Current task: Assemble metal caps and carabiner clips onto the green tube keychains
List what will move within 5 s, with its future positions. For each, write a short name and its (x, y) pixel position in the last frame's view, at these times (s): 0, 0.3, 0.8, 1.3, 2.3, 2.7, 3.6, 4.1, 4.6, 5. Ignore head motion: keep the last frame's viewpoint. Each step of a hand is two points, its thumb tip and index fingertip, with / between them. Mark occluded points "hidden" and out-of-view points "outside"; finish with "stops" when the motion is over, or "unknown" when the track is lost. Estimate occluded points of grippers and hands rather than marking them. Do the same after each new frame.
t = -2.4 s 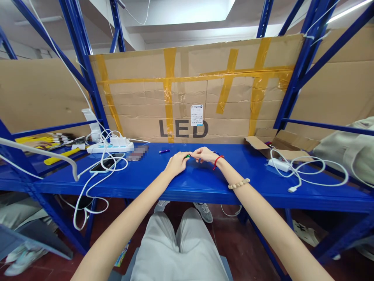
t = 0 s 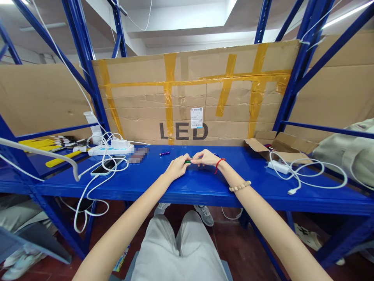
right hand: (191, 163)/(193, 164) (190, 163)/(193, 163) (189, 156)/(191, 156) (189, 157)/(191, 157) (189, 156)/(190, 158) (188, 155)/(191, 159) (189, 156)/(192, 159) (190, 160)/(193, 162) (188, 157)/(194, 161) (188, 154)/(193, 159)

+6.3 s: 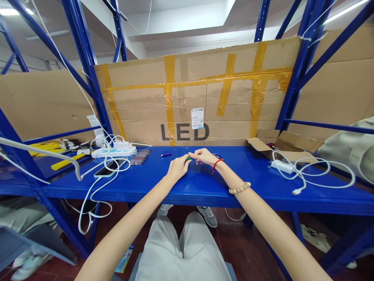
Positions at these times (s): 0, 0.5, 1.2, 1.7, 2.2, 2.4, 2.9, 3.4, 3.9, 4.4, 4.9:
green tube keychain: (188, 158) (189, 157) (190, 160) (188, 158) (189, 160) (188, 159) (188, 158) (182, 151) (179, 151) (180, 154) (180, 155)
left hand: (190, 160)/(191, 157) (190, 159)/(192, 156) (192, 161)/(194, 157) (190, 159)/(192, 158) (191, 160)/(193, 159) (191, 160)/(193, 160) (191, 159)/(193, 158) (184, 151)/(185, 153) (181, 153)/(184, 153) (181, 155)/(185, 153) (181, 157)/(182, 156)
right hand: (186, 156)/(196, 160) (187, 155)/(195, 159) (189, 158)/(194, 159) (190, 158)/(189, 156) (191, 158)/(189, 156) (191, 159)/(189, 157) (190, 158)/(189, 155) (183, 152)/(184, 150) (180, 153)/(182, 151) (182, 155)/(183, 153) (182, 156)/(183, 154)

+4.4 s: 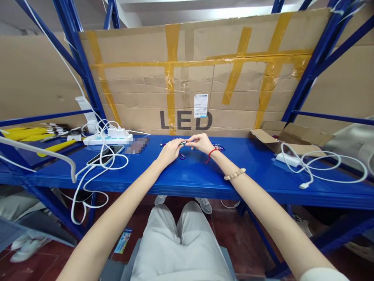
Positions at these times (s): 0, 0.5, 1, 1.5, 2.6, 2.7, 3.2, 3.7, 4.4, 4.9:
left hand: (183, 144)/(187, 142) (183, 146)/(184, 145) (183, 150)/(184, 150) (184, 149)/(186, 149) (183, 149)/(186, 145) (182, 148)/(185, 144) stops
right hand: (184, 145)/(185, 142) (184, 146)/(185, 143) (185, 149)/(187, 149) (185, 145)/(187, 150) (184, 143)/(188, 153) (183, 142)/(187, 152) (185, 145)/(185, 144) stops

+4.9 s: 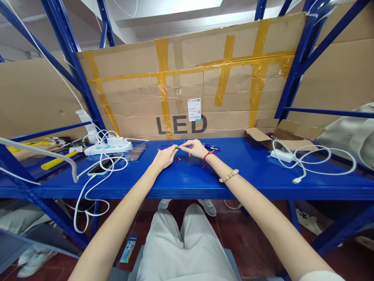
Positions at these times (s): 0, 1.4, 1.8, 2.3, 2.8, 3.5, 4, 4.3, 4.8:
small metal ring: hidden hidden hidden hidden (207, 169) (207, 169) (206, 170) (200, 169) (195, 163)
right hand: (180, 148)/(179, 149) (180, 146)/(180, 147) (180, 145)/(180, 146) (181, 148)/(182, 150) (184, 155)/(191, 158) (198, 167)/(192, 164) (207, 171)/(191, 165) (202, 171)/(187, 163) (190, 162)/(185, 155)

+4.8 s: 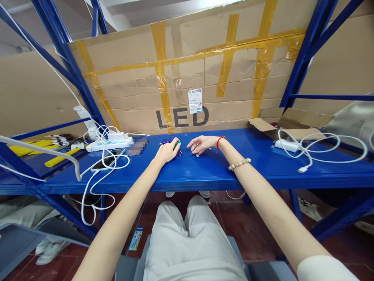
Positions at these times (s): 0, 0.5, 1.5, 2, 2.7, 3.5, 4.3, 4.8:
green tube keychain: (177, 144) (177, 143) (177, 143) (177, 144) (177, 143) (177, 144) (197, 153) (181, 124)
small metal ring: (198, 155) (195, 156) (194, 156) (194, 155) (192, 151) (193, 152) (191, 151) (190, 150)
left hand: (180, 144)/(180, 143) (180, 144)/(180, 143) (180, 144)/(179, 143) (180, 144)/(179, 143) (179, 144)/(179, 143) (180, 144)/(180, 143) (196, 154)/(196, 153) (180, 123)/(183, 124)
right hand: (192, 154)/(186, 148) (195, 157)/(187, 149) (195, 157)/(187, 150) (193, 156)/(187, 150) (191, 154)/(190, 150) (190, 154)/(193, 151) (189, 152)/(186, 153) (184, 148)/(188, 149)

